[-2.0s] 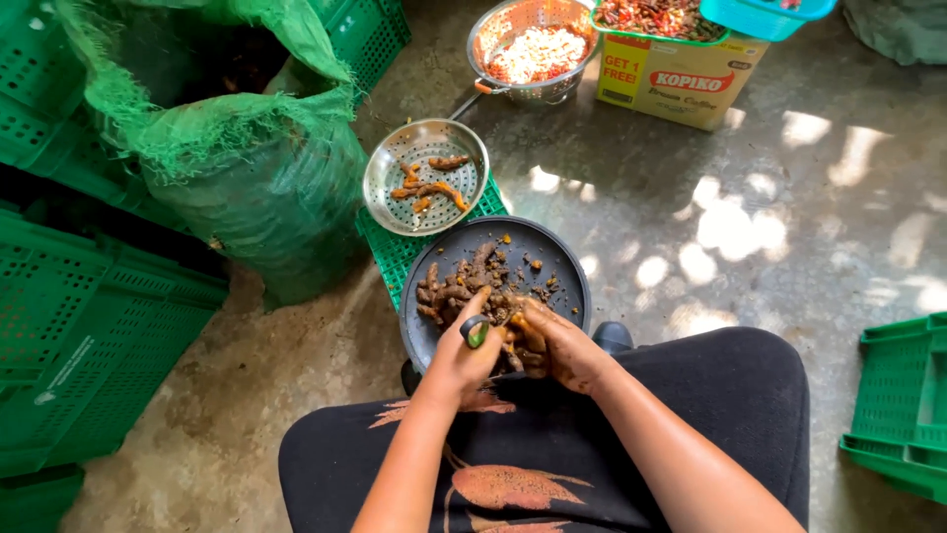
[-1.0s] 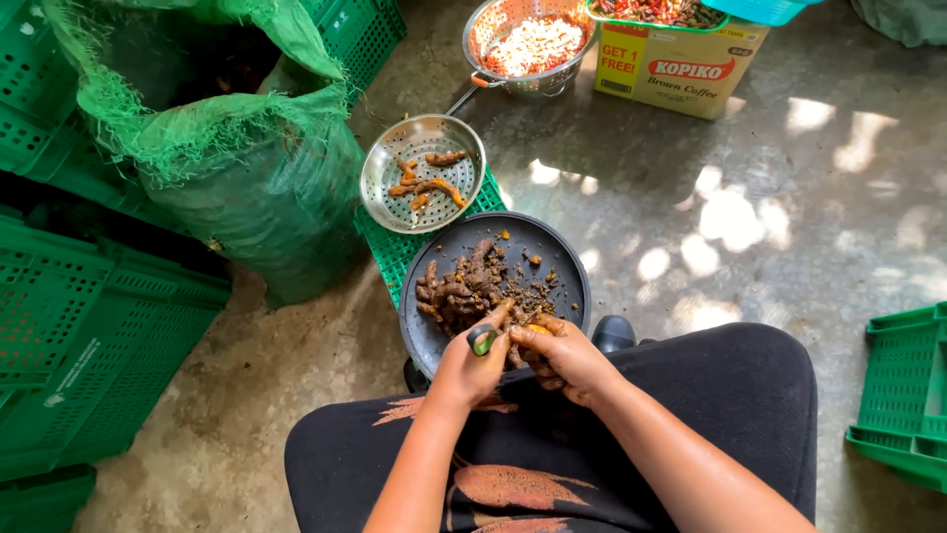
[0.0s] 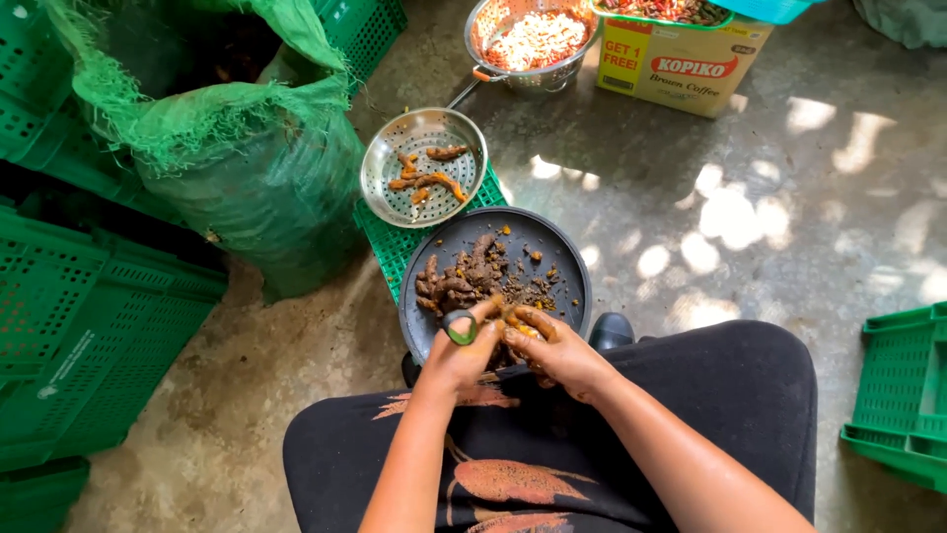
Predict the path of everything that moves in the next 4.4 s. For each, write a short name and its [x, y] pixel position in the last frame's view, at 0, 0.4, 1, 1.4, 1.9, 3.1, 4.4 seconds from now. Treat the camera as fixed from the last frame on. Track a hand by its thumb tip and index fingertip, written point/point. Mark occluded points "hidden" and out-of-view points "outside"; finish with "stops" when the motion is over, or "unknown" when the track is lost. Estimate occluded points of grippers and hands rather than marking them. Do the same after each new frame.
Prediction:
green and black handled scissors: [468, 327] [461, 327] [468, 331] [452, 334] [453, 329] [459, 332] [494, 318]
knobbly turmeric root: [519, 330] [514, 328] [526, 334] [517, 330] [515, 337] [518, 326] [546, 311]
left hand: [495, 322]/[502, 300] [491, 317]/[494, 309] [499, 337]/[502, 321] [492, 317]/[491, 311] [493, 314]/[502, 309] [490, 322]/[491, 296] [527, 317]/[535, 293]
right hand: [503, 326]/[508, 310] [504, 326]/[508, 318] [499, 332]/[517, 334] [494, 337]/[508, 327] [508, 324]/[503, 336] [502, 332]/[507, 311] [520, 313]/[528, 299]

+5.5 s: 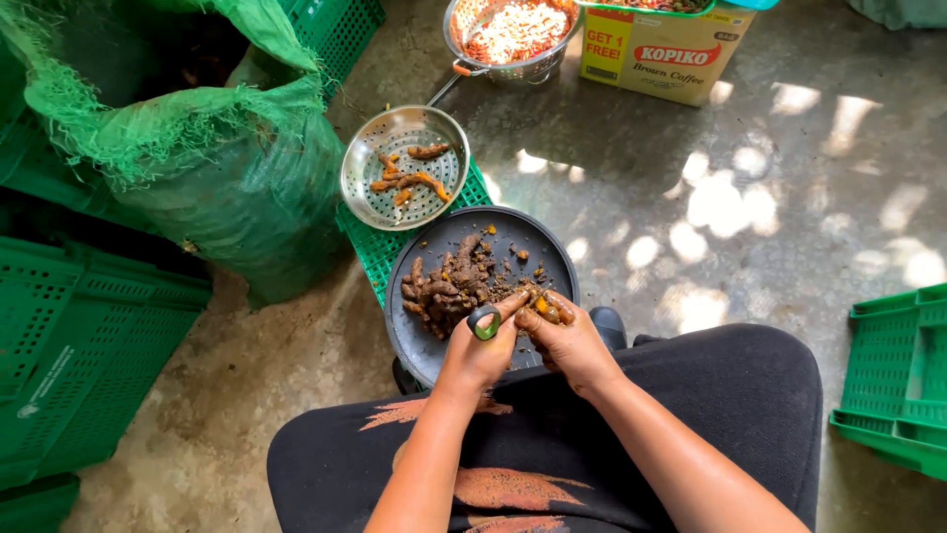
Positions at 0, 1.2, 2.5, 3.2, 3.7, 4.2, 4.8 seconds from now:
green and black handled scissors: [490, 320] [480, 317] [503, 323] [495, 314] [467, 314] [496, 327] [470, 324]
knobbly turmeric root: [543, 311] [530, 332] [532, 335] [533, 330] [521, 324] [535, 329] [514, 314]
left hand: [524, 313]/[528, 294] [499, 309]/[508, 297] [515, 327]/[512, 293] [515, 320]/[511, 299] [505, 313]/[508, 303] [523, 324]/[521, 293] [486, 326]/[490, 321]
right hand: [512, 306]/[525, 309] [548, 291]/[514, 316] [538, 303]/[529, 320] [540, 305]/[531, 321] [536, 305]/[525, 311] [532, 312]/[520, 312] [512, 326]/[512, 292]

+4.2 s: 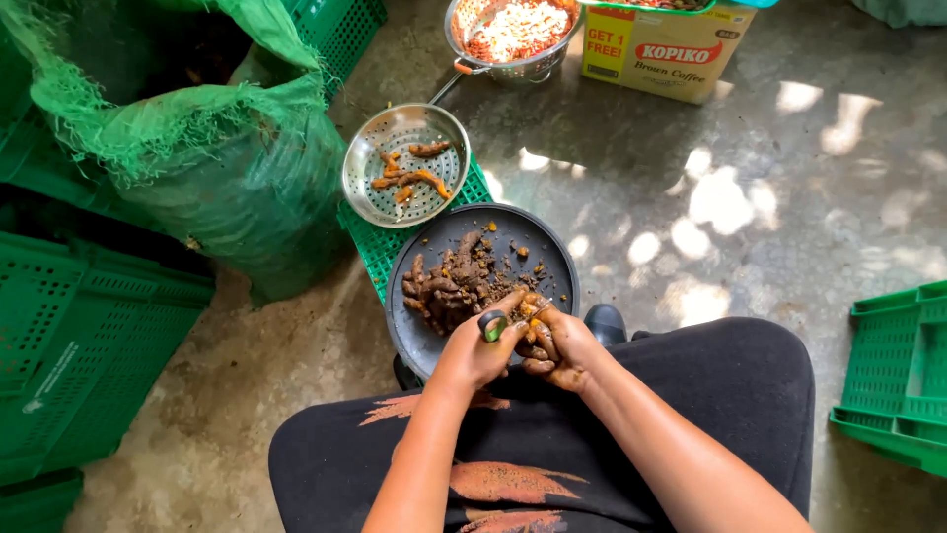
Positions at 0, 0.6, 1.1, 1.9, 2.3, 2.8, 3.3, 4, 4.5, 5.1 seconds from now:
green and black handled scissors: [497, 324] [471, 322] [477, 326] [467, 333] [478, 331] [472, 327] [481, 323] [470, 328] [474, 329] [468, 320]
knobbly turmeric root: [536, 327] [515, 312] [522, 303] [522, 302] [529, 297] [515, 310] [523, 310] [527, 300] [531, 298] [539, 289]
left hand: [524, 322]/[522, 291] [487, 324]/[491, 319] [503, 319]/[501, 301] [511, 311]/[495, 290] [515, 306]/[511, 281] [506, 328]/[499, 289] [504, 312]/[515, 289] [507, 309]/[508, 278] [507, 299]/[504, 269] [513, 321]/[512, 299]
right hand: [533, 309]/[521, 310] [513, 324]/[514, 290] [507, 310]/[514, 285] [510, 308]/[518, 287] [513, 301]/[526, 278] [515, 329]/[514, 294] [511, 311]/[512, 297] [508, 304]/[521, 288] [506, 306]/[517, 288] [505, 304]/[518, 267]

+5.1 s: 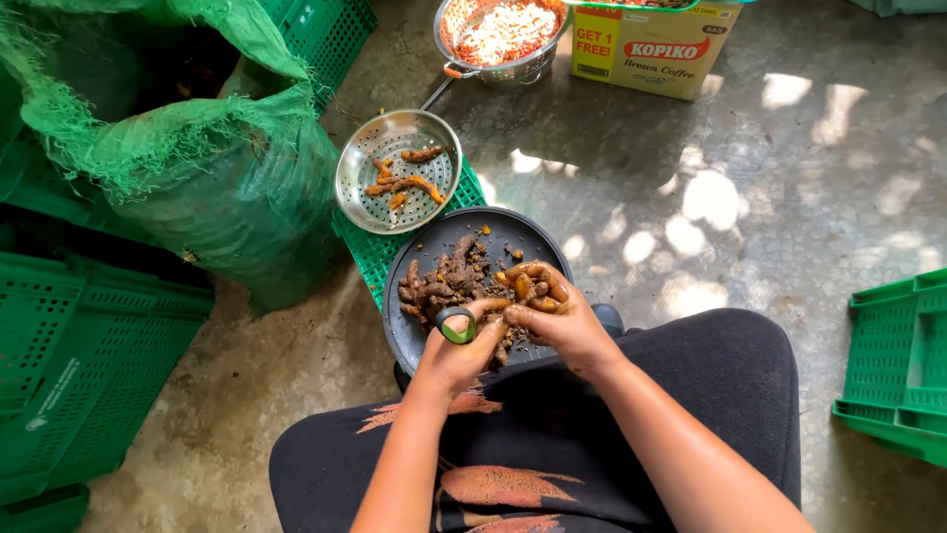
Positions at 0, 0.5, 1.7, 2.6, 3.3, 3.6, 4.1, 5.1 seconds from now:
green and black handled scissors: [462, 324] [468, 330] [460, 332] [496, 342] [487, 326] [489, 324] [487, 300] [475, 295]
knobbly turmeric root: [530, 292] [528, 288] [511, 293] [520, 295] [515, 291] [515, 287] [523, 269] [528, 275]
left hand: [507, 324]/[505, 303] [505, 322]/[508, 297] [484, 330]/[483, 324] [503, 345]/[508, 350] [498, 330]/[497, 341] [499, 330]/[494, 346] [491, 305]/[497, 325] [491, 293]/[500, 298]
right hand: [497, 307]/[509, 271] [494, 302]/[508, 271] [534, 262]/[495, 265] [564, 263]/[510, 267] [551, 259]/[499, 258] [555, 256]/[499, 260] [561, 246]/[511, 249] [534, 248]/[516, 236]

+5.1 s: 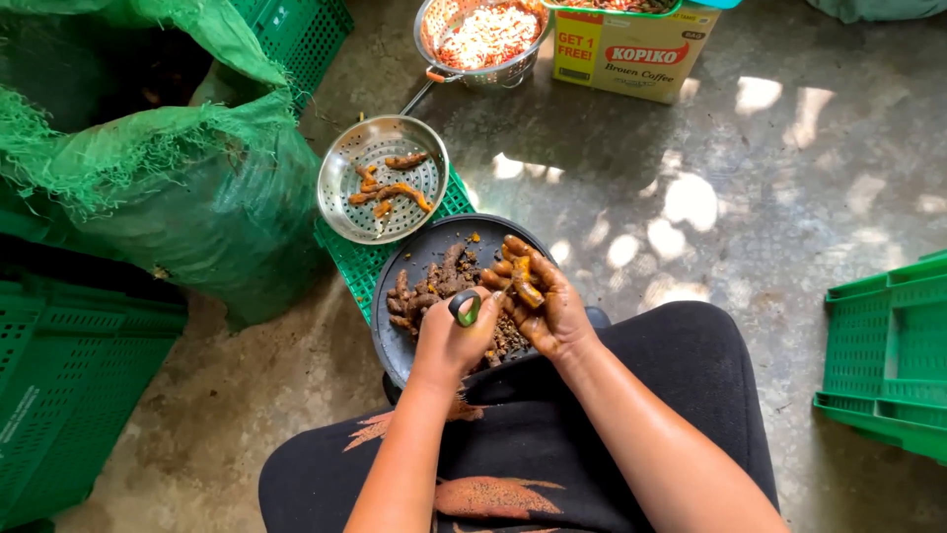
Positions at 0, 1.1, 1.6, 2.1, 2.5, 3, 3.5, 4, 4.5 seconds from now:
green and black handled scissors: [472, 305] [469, 315] [509, 355] [495, 343] [500, 350] [471, 335] [523, 355] [517, 348] [491, 349]
knobbly turmeric root: [525, 283] [531, 291] [526, 302] [524, 298] [526, 301] [531, 301] [530, 300] [521, 299] [509, 299]
left hand: [489, 303]/[497, 307] [488, 314]/[493, 320] [516, 350]/[506, 351] [511, 334]/[504, 343] [503, 339]/[499, 345] [491, 323]/[494, 331] [528, 359]/[525, 347] [526, 339]/[523, 351] [498, 348]/[489, 363]
right hand: [531, 255]/[511, 243] [534, 266]/[509, 251] [521, 283]/[507, 270] [522, 270]/[501, 266] [524, 273]/[504, 266] [527, 282]/[495, 272] [530, 288]/[506, 287] [523, 287]/[503, 278] [535, 265]/[518, 276]

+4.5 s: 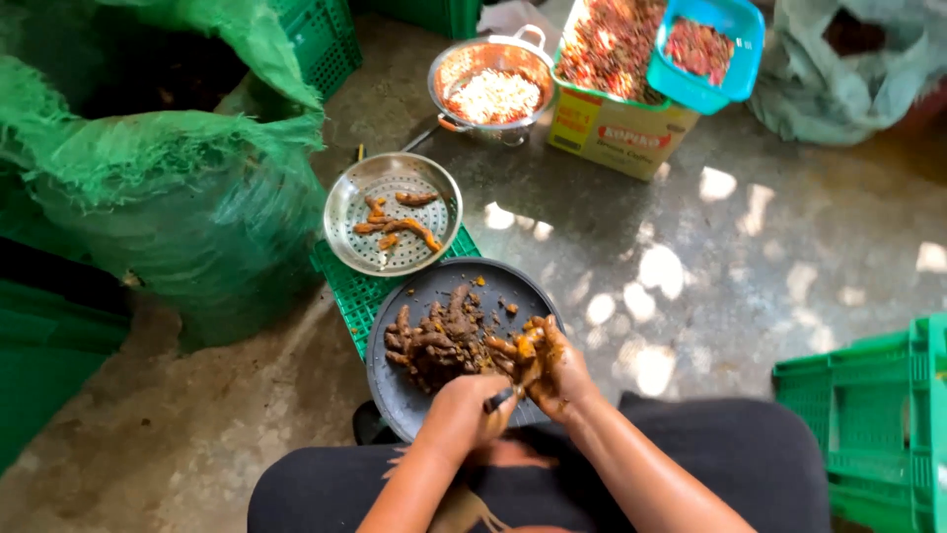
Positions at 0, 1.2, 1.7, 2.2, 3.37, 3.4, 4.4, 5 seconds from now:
green and black handled scissors: [503, 395] [411, 366] [422, 365] [425, 365] [409, 362] [413, 362] [517, 375] [511, 371]
knobbly turmeric root: [527, 346] [486, 349] [510, 358] [503, 347] [440, 209] stops
brown turmeric root: hidden hidden hidden hidden [502, 368] [500, 367] [547, 349] [540, 355]
left hand: [511, 394]/[500, 409] [412, 363]/[426, 344] [422, 364]/[439, 348] [426, 357]/[438, 343] [411, 362]/[408, 339] [416, 363]/[416, 341] [532, 384]/[529, 357] [530, 382]/[516, 365]
right hand: [548, 316]/[531, 325] [455, 335]/[464, 334] [484, 342]/[493, 342] [469, 326]/[481, 330] [508, 370]/[514, 366] [509, 367]/[514, 364] [567, 332]/[540, 313] [568, 325]/[530, 327]

